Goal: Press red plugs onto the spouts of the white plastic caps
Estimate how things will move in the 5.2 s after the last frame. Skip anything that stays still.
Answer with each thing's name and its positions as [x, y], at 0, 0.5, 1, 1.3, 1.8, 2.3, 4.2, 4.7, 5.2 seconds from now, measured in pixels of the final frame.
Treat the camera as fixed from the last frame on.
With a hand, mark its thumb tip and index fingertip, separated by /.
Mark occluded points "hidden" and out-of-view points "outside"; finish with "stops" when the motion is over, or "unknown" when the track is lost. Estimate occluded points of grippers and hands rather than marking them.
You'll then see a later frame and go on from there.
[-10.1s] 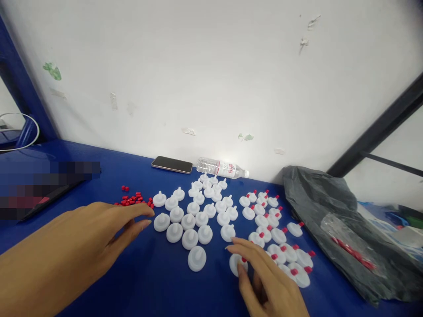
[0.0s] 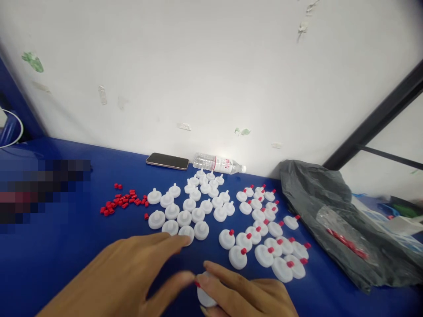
white plastic spout cap: [229, 209] [229, 209] [229, 209] [229, 209] [229, 209] [212, 233] hidden [202, 274] hidden
small red plug: hidden hidden hidden hidden hidden [167, 235] hidden [209, 262] hidden

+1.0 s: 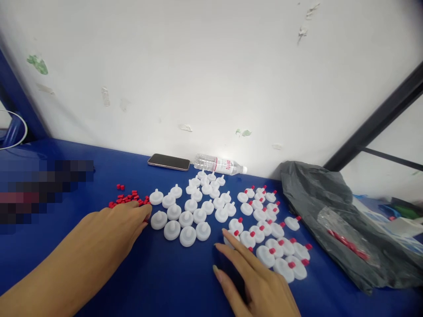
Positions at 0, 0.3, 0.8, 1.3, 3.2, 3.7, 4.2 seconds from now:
white plastic spout cap: [230, 210] [230, 210] [230, 210] [214, 233] hidden [204, 274] hidden
small red plug: hidden hidden hidden [170, 235] hidden [211, 262] hidden
left hand: [139, 216]/[144, 226] [131, 219]/[131, 231] [130, 223]/[136, 237] [159, 230]/[171, 237] unknown
right hand: [223, 266]/[216, 246] [233, 265]/[221, 250] [226, 218]/[224, 205] [219, 245]/[206, 241] unknown

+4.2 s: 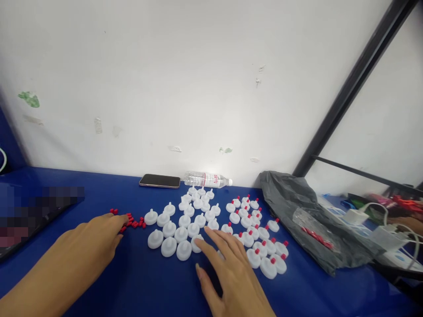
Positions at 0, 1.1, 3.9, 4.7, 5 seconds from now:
white plastic spout cap: [197, 243] [202, 254] [212, 263] [215, 277] [202, 283]
left hand: [117, 227]/[121, 236] [128, 238]/[130, 249] [185, 256]/[194, 260] [181, 274]/[182, 297] [191, 270]/[196, 283]
right hand: [206, 262]/[196, 242] [205, 262]/[193, 259] [212, 274]/[212, 259] [208, 291]/[213, 268] [198, 281]/[197, 262]

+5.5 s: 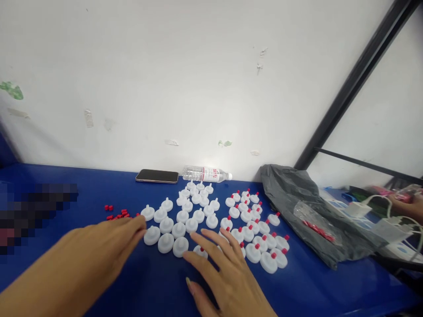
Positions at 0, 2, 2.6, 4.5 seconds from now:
white plastic spout cap: [211, 221] [203, 261] [203, 266] [203, 253]
small red plug: hidden [141, 233] hidden [206, 244]
left hand: [136, 229]/[142, 233] [142, 235]/[143, 241] [191, 266]/[201, 269] [146, 251]/[160, 259]
right hand: [199, 266]/[186, 255] [203, 268]/[192, 241] [199, 274]/[198, 249] [206, 259]/[200, 236]

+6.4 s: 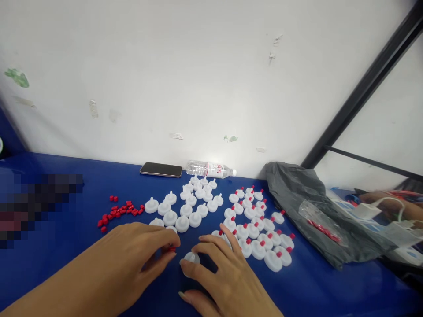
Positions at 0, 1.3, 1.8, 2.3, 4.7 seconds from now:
white plastic spout cap: [191, 262] [207, 270] [207, 273] [210, 268] hidden
left hand: [170, 247]/[173, 260] [177, 286]/[181, 255] unknown
right hand: [179, 289]/[183, 267] [206, 280]/[215, 284] [201, 294]/[203, 259] [218, 274]/[202, 262] [234, 215]/[227, 201]

